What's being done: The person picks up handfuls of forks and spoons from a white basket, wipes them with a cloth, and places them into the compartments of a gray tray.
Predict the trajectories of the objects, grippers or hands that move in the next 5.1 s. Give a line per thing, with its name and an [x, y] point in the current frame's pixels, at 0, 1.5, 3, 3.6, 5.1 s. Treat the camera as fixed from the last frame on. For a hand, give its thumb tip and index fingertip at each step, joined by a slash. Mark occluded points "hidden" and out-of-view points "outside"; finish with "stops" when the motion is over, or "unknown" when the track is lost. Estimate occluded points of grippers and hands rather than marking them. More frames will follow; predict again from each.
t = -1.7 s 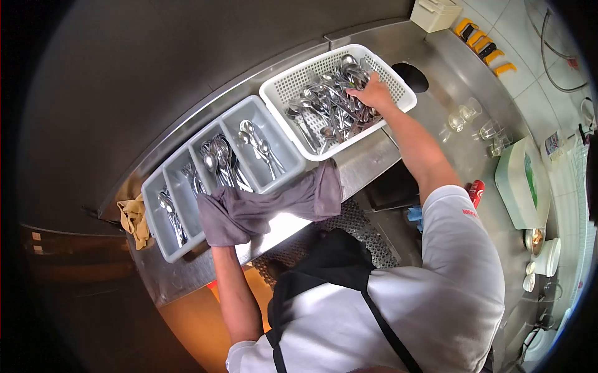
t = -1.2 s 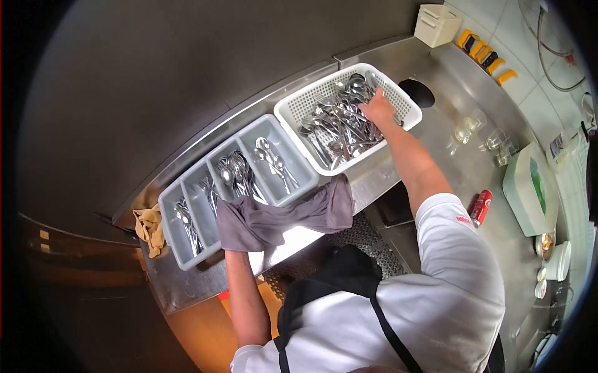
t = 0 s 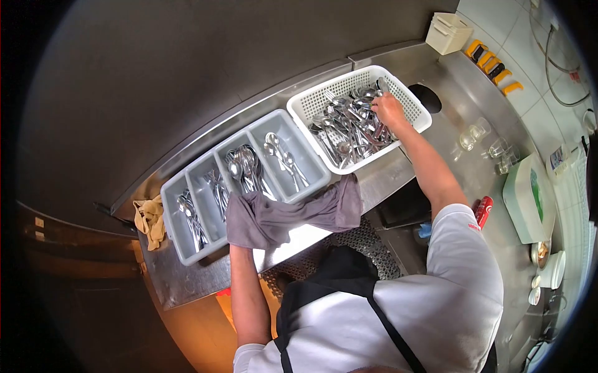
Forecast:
right hand: [374, 108]/[376, 105] [377, 108]/[381, 107] [376, 126]/[382, 125] [372, 123]/[374, 123] [382, 108]/[395, 97]

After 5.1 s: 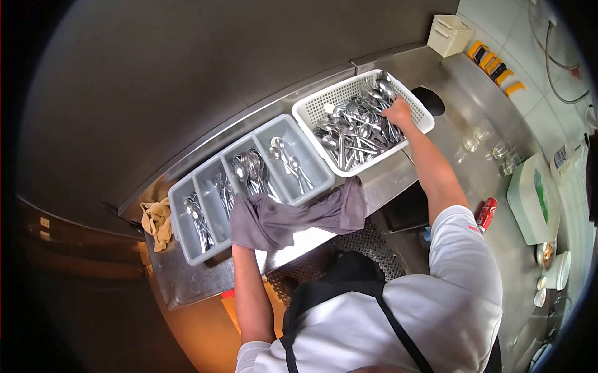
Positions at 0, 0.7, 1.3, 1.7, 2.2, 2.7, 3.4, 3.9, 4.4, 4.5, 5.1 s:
purple-gray cloth: [295, 217] [297, 214] [296, 215] [298, 215] [301, 228] [287, 269] [254, 318] [240, 319] [259, 314] stops
bunch of forks and spoons: [385, 95] [373, 90] [390, 78] [403, 75] [404, 82] [305, 263] [256, 299] [234, 299] [248, 291] stops
large steel spoon: hidden hidden hidden hidden hidden hidden hidden [236, 276] [241, 274] [239, 268] [282, 256]
left hand: [244, 196]/[258, 201] [242, 195]/[259, 202] [237, 195]/[262, 197] [235, 190]/[260, 194] [294, 238]/[282, 221] [303, 279]/[297, 266] [272, 321]/[267, 304] [248, 311]/[244, 290] [245, 289]/[261, 294] [248, 286]/[264, 290] [255, 297]/[263, 289]
right hand: [385, 112]/[397, 100] [380, 105]/[384, 94] [386, 92]/[392, 80] [391, 84]/[396, 76] [390, 84]/[392, 78] [297, 274]/[298, 261] [247, 321]/[257, 295] [238, 330]/[245, 276] [235, 254]/[230, 246] [234, 243]/[228, 237] [279, 171]/[278, 206]

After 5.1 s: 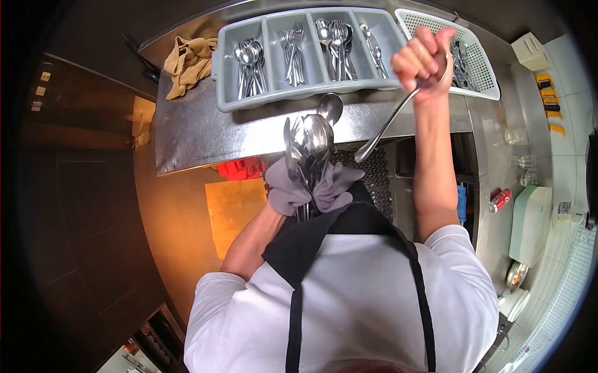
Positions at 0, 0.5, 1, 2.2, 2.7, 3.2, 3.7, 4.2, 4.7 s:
purple-gray cloth: [308, 188] [293, 192] [285, 194] [287, 197] [261, 163] [331, 148] [328, 152] [314, 153] [313, 157]
bunch of forks and spoons: [308, 153] [303, 162] [301, 158] [304, 164] [212, 127] [135, 131] [271, 136] [277, 135] [279, 144]
large steel spoon: [400, 110] [335, 162] hidden hidden hidden hidden hidden hidden hidden
left hand: [310, 163]/[322, 156] [320, 169]/[327, 158] [326, 185]/[324, 158] [319, 183]/[318, 162] [210, 147]/[191, 130] [168, 166]/[154, 176] [293, 178]/[296, 172] [293, 178]/[296, 166] [301, 185]/[306, 174]
right hand: [455, 30]/[438, 55] [355, 167]/[346, 135] [309, 149]/[325, 107] [330, 155]/[333, 107] [337, 175]/[321, 149] [443, 107]/[415, 107] [343, 150]/[336, 144] [307, 140]/[300, 131] [324, 134]/[325, 126]

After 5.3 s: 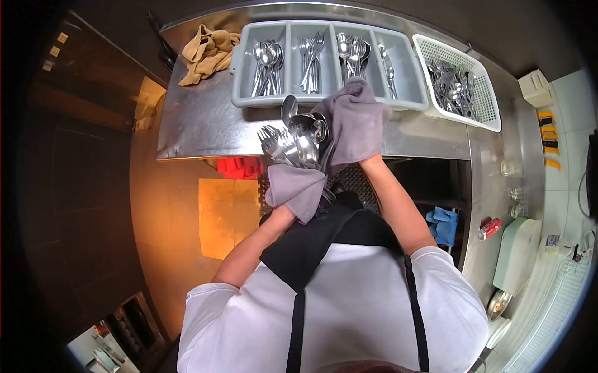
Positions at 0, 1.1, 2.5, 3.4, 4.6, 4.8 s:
purple-gray cloth: [333, 149] [338, 143] [380, 136] [378, 144] [353, 148] [349, 150]
bunch of forks and spoons: [299, 145] [307, 130] [370, 110] [351, 135] [325, 144] [325, 140]
oval steel serving spoon: hidden hidden hidden [366, 97] [336, 105] [334, 102]
left hand: [307, 186]/[312, 178] [317, 167]/[323, 162] [377, 149]/[379, 147] [355, 174]/[352, 171] [326, 183]/[329, 179] [325, 180]/[325, 177]
right hand: [335, 111]/[337, 101] [342, 117]/[343, 107] [391, 110]/[392, 111] [384, 112]/[383, 106] [377, 112]/[379, 101] [361, 122]/[362, 110]

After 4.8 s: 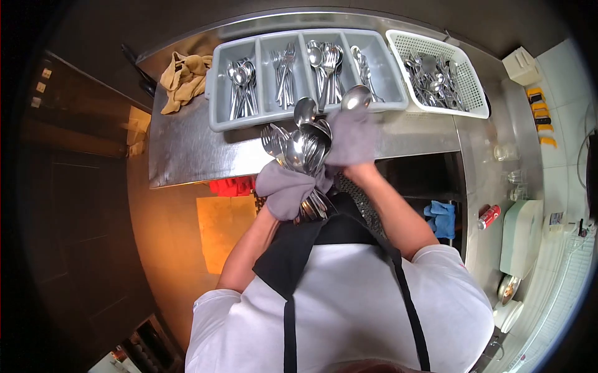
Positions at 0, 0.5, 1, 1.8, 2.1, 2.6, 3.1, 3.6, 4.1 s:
purple-gray cloth: [327, 163] [323, 171] [327, 152] [321, 161] [312, 157] [318, 158] [317, 159] [329, 153] [328, 155]
bunch of forks and spoons: [302, 156] [295, 150] [301, 158] [296, 151] [288, 135] [290, 144] [294, 138] [304, 137] [304, 135]
round steel serving spoon: [351, 106] [352, 112] [328, 59] [328, 59] [328, 59] hidden hidden hidden hidden
oval steel serving spoon: [305, 118] [295, 112] [312, 107] [336, 100] [336, 93] [332, 65] hidden hidden hidden
left hand: [307, 195]/[307, 193] [307, 187]/[305, 187] [322, 183]/[321, 177] [310, 184]/[315, 173] [305, 160]/[309, 154] [312, 178]/[309, 178] [309, 173]/[314, 169] [318, 171]/[322, 173] [318, 168]/[322, 165]
right hand: [336, 133]/[336, 120] [324, 152]/[322, 136] [316, 132]/[314, 120] [332, 125]/[332, 119] [317, 144]/[316, 137] [314, 130]/[309, 110] [323, 124]/[323, 112] [335, 112]/[334, 103] [332, 125]/[335, 117]

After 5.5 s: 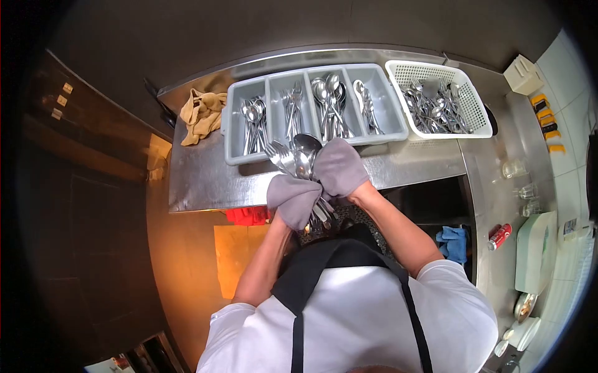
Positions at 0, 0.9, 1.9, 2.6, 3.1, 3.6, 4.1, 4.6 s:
purple-gray cloth: [320, 184] [321, 191] [318, 191] [268, 205] [272, 225] [280, 210] [306, 204] [331, 192]
bunch of forks and spoons: [300, 167] [294, 186] [284, 189] [248, 199] [252, 221] [263, 203] [295, 191] [317, 178]
small steel spoon: hidden hidden [306, 172] [255, 147] [229, 129] hidden hidden hidden
black-bowled ladle: hidden hidden hidden hidden hidden [277, 180] [320, 179] [347, 173]
left hand: [315, 196]/[319, 194] [315, 208]/[319, 211] [303, 213]/[307, 205] [269, 221]/[272, 215] [264, 233]/[267, 232] [284, 229]/[285, 228] [309, 218]/[310, 212] [331, 207]/[334, 205]
right hand: [321, 175]/[322, 170] [326, 161]/[325, 147] [317, 158]/[320, 152] [261, 172]/[259, 173] [270, 198]/[265, 186] [284, 179]/[284, 165] [330, 155]/[327, 151] [353, 149]/[363, 136]

